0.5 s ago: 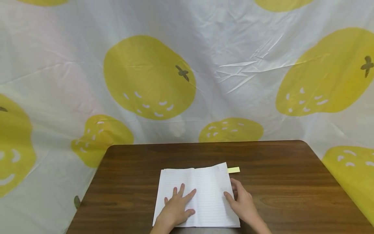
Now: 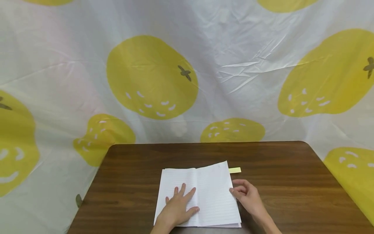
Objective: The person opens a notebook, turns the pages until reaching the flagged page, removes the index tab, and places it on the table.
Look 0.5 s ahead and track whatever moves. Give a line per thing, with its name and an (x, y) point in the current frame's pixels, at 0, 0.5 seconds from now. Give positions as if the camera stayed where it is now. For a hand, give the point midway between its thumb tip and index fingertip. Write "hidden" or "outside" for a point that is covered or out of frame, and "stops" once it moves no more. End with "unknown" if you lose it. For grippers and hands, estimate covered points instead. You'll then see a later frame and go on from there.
white lined notebook page: (216, 196) (208, 193)
left hand: (199, 193) (197, 185)
right hand: (230, 182) (217, 181)

